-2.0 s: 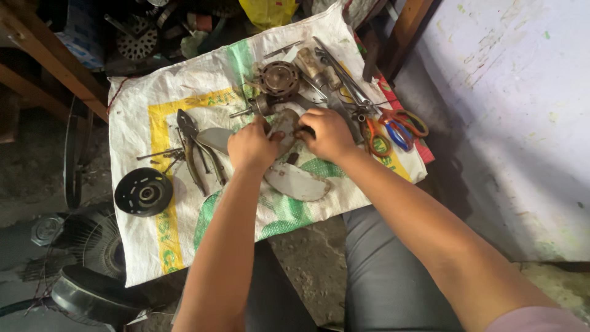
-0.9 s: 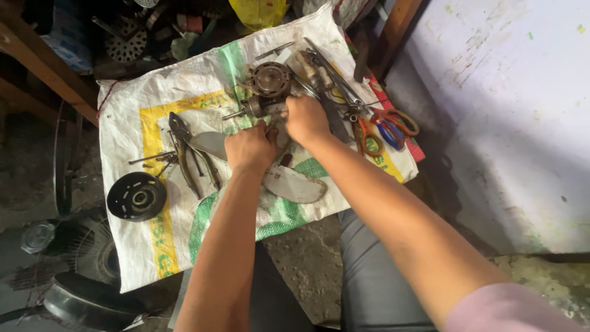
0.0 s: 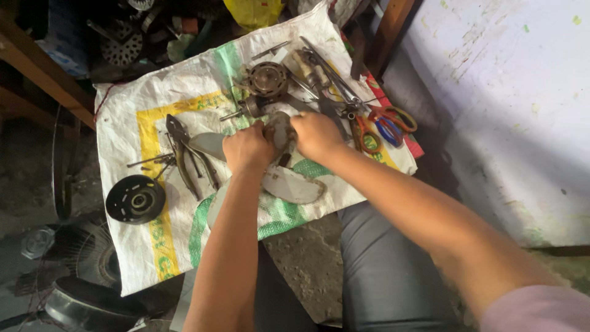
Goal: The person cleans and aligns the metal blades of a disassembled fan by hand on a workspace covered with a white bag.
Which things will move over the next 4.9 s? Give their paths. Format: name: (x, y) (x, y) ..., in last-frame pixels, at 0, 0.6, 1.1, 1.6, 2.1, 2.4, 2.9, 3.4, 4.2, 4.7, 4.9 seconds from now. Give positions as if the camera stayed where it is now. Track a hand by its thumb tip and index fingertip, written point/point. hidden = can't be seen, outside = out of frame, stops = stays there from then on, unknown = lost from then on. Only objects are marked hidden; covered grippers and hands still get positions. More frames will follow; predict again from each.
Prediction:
large knife with wooden handle: (319, 95) (320, 96) (328, 79) (317, 166) (319, 159) (310, 156) (303, 155) (304, 149) (314, 165) (314, 163) (310, 152)
small flat brown scraper strip: (292, 132) (326, 173) stops
right hand: (301, 134)/(298, 129) (315, 123)/(327, 106) (307, 89)/(315, 83) (307, 183)/(315, 167) (320, 170)/(315, 160) (303, 168)/(308, 157) (298, 164)/(300, 157) (295, 155)/(298, 150) (308, 171)/(311, 166) (305, 168)/(308, 162) (304, 161)/(305, 155)

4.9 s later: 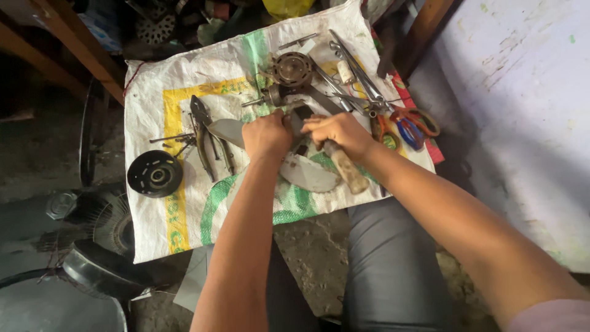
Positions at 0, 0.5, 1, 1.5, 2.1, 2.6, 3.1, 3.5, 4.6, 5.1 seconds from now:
large knife with wooden handle: (327, 144) (348, 139) (334, 149) (348, 137) (333, 131) (329, 129) (330, 131) (333, 136) stops
right hand: (321, 153)/(323, 147) (353, 139)/(338, 126) (315, 146)/(309, 119) (320, 128)/(311, 114) (309, 123)/(300, 105) (307, 121)/(297, 104) (306, 124)/(296, 105) (314, 131)/(304, 115) (312, 131)/(304, 121) (310, 132)/(305, 121)

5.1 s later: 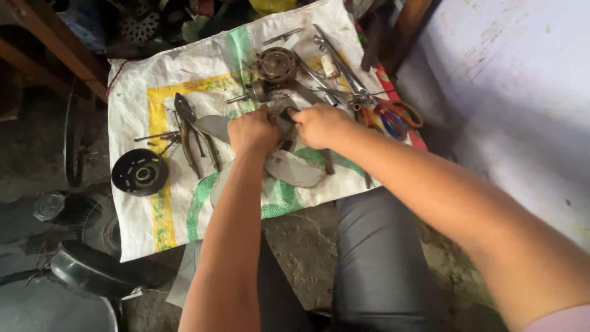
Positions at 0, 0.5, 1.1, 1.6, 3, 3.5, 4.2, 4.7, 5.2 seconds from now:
large knife with wooden handle: (325, 130) (320, 131) (320, 129) (327, 130) (356, 141) (343, 137) (337, 132) (340, 135) (341, 128)
right hand: (298, 127)/(293, 117) (296, 125)/(289, 110) (295, 122)/(289, 104) (302, 124)/(295, 107) (320, 122)/(322, 105) (304, 134)/(305, 115) (304, 123)/(305, 122) (306, 128)/(308, 126) (308, 123)/(309, 120)

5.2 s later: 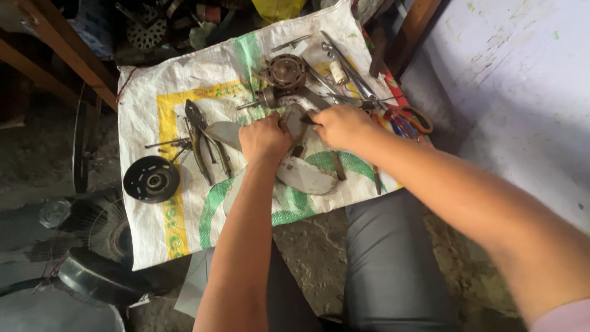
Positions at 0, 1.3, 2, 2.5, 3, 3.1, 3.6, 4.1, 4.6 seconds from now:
large knife with wooden handle: (350, 134) (359, 73) (351, 78) (359, 88) (367, 88) (371, 85) (363, 96) (363, 100) (364, 104)
right hand: (317, 129)/(318, 125) (314, 117)/(326, 104) (310, 119)/(315, 104) (310, 126)/(316, 114) (316, 123)/(322, 109) (316, 124)/(323, 109) (309, 131)/(316, 119) (309, 133)/(315, 120) (307, 136)/(314, 124)

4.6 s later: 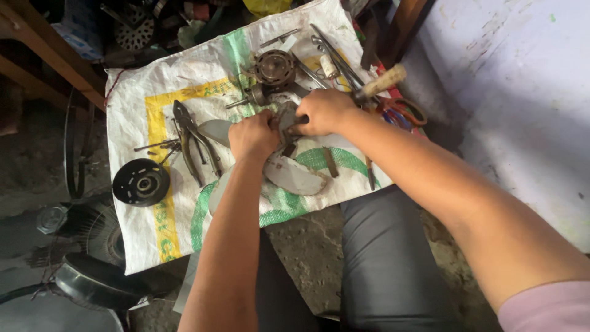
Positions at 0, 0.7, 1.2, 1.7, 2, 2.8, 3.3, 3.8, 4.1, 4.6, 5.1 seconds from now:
large knife with wooden handle: (348, 101) (362, 105) (333, 106) stops
small flat brown scraper strip: (330, 162) (330, 162) (330, 162) (319, 122) (295, 111) (297, 117) (304, 120) (306, 124) (284, 110) stops
right hand: (297, 135)/(304, 122) (318, 87)/(329, 94) (331, 151)/(310, 141) (319, 129)/(312, 117) (300, 112)/(292, 105) (303, 121)/(298, 115) (310, 120)/(304, 117) (312, 126)/(307, 123) (292, 101)/(290, 99) (296, 107)/(291, 102) (299, 113)/(290, 108)

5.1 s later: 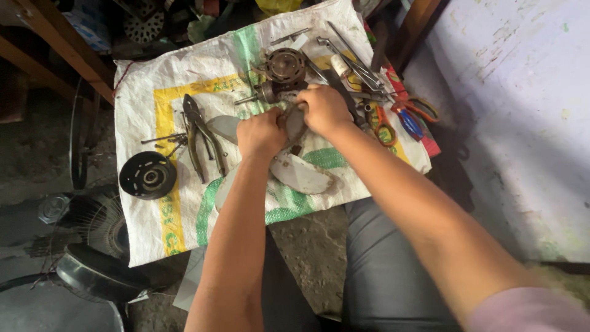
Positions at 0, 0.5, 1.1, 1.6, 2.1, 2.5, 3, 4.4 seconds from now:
small flat brown scraper strip: (296, 107) (295, 107) (294, 139) (303, 114) (303, 115) (293, 143) (308, 115) (309, 110)
right hand: (307, 112)/(298, 106) (300, 112)/(295, 105) (304, 139)/(299, 133) (312, 118)/(311, 119) (315, 116)/(310, 116) (309, 145)/(296, 139) (309, 116)/(310, 114) (315, 107)/(313, 109)

